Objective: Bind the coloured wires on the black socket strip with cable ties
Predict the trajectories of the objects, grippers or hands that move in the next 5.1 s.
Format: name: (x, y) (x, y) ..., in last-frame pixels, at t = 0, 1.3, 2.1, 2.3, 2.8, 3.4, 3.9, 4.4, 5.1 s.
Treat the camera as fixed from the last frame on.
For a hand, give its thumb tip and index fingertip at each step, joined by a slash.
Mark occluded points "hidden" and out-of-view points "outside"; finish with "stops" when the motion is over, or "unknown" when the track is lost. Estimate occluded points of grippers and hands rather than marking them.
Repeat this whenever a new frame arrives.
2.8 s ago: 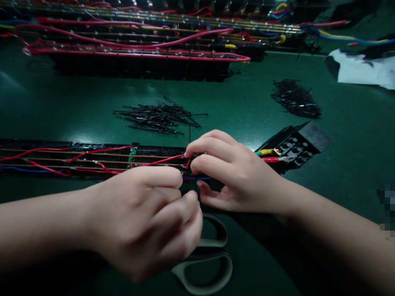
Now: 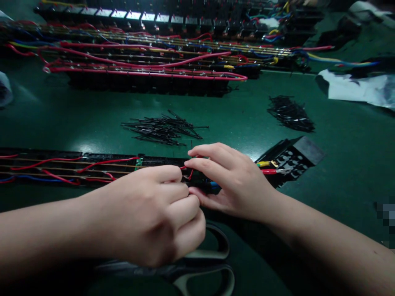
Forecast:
black socket strip with coloured wires: (151, 166) (175, 170) (171, 171) stops
black cable tie: hidden hidden hidden hidden hidden hidden (170, 133) (181, 155) (180, 175)
left hand: (194, 217)/(185, 222) (171, 175)/(171, 169) (163, 134)/(164, 136) (165, 140)/(164, 139) (164, 140)/(163, 142) (164, 140)/(163, 142) (169, 135)/(169, 132) (181, 141)/(177, 131) (186, 162)/(185, 162)
right hand: (189, 184)/(187, 166) (191, 183)/(197, 157) (194, 177)/(196, 167) (193, 177)/(195, 167) (193, 177)/(195, 167) (194, 177)/(196, 167) (194, 176)/(196, 168) (211, 160)/(200, 162) (201, 167)/(195, 164)

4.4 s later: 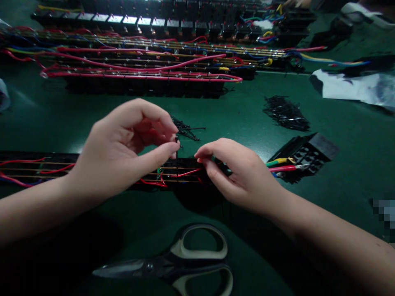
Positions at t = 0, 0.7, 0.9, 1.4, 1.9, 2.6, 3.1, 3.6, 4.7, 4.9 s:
black cable tie: (177, 156) (177, 176) (181, 175) (186, 173) (189, 171) (195, 164) (195, 164) (206, 159) (214, 152) (214, 151)
left hand: (176, 143)/(172, 133) (183, 163)/(181, 163) (182, 166)/(177, 171) (180, 171)/(178, 178) (182, 172)/(179, 177) (190, 171)/(184, 173) (188, 169)/(183, 173) stops
right hand: (207, 160)/(196, 162) (197, 168)/(191, 165) (195, 171)/(188, 167) (194, 172)/(187, 172) (197, 170)/(189, 172) (203, 158)/(200, 162) (201, 160)/(200, 163) (214, 147)/(214, 155) (222, 140)/(224, 148) (222, 140)/(224, 146)

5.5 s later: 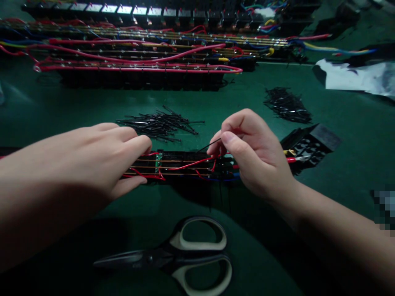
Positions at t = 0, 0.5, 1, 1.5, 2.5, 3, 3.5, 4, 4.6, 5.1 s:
black socket strip with coloured wires: (167, 165) (168, 166) (188, 161) stops
black cable tie: (212, 144) (210, 148) (217, 147) (211, 145) (209, 147) (206, 148) (199, 146) (196, 147) (195, 149) (194, 150)
left hand: (141, 172)/(139, 157) (140, 167)/(141, 161) (176, 169)/(175, 155) (172, 170)/(182, 151) (172, 169)/(183, 150) (181, 173)/(186, 149) (182, 153)/(185, 154) (182, 152)/(180, 154) (180, 152)/(180, 156) (181, 153)/(182, 157)
right hand: (220, 132)/(223, 139) (214, 143)/(216, 150) (222, 141)/(220, 145) (218, 139)/(218, 145) (216, 139)/(216, 146) (213, 141)/(215, 149) (208, 141)/(214, 153) (208, 141)/(213, 156) (206, 145)/(211, 156) (205, 147)/(205, 155)

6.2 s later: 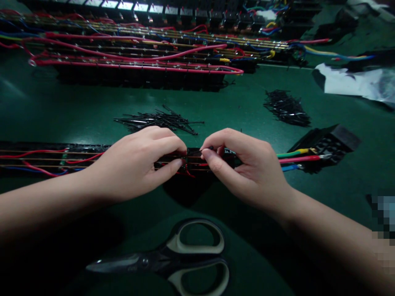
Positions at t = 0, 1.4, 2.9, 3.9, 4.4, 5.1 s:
black cable tie: (194, 153) (194, 153) (196, 155) (189, 170) (185, 169) (179, 165)
left hand: (179, 158)/(183, 156) (179, 157)/(183, 157) (175, 155)/(182, 155) (172, 148)/(176, 143) (173, 149)/(177, 144) (174, 156)/(175, 150)
right hand: (205, 151)/(202, 158) (205, 151)/(202, 158) (209, 153)/(205, 161) (200, 170)/(195, 178) (195, 167)/(192, 176) (189, 175)/(189, 179)

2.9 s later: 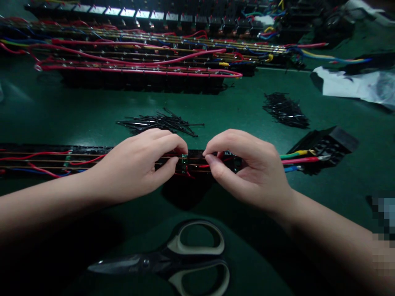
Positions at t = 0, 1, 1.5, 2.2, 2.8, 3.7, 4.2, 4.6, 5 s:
black socket strip with coloured wires: (187, 164) (187, 164) (187, 164) (184, 170) (186, 172) stops
black cable tie: (196, 157) (190, 172) (186, 170) (180, 167) (180, 159) (185, 155) (188, 161) stops
left hand: (176, 157)/(183, 156) (172, 149)/(177, 145) (174, 151)/(177, 146) (175, 157)/(176, 151) (177, 159)/(184, 156) (180, 159)/(189, 153) (181, 159)/(185, 161) (178, 160)/(186, 163) (179, 160)/(185, 164)
right hand: (209, 154)/(205, 162) (200, 171)/(195, 179) (195, 168)/(192, 178) (190, 177)/(189, 180) (189, 180)/(190, 185) (194, 171)/(189, 175) (197, 168)/(190, 170) (195, 166)/(193, 171) (195, 165)/(193, 170)

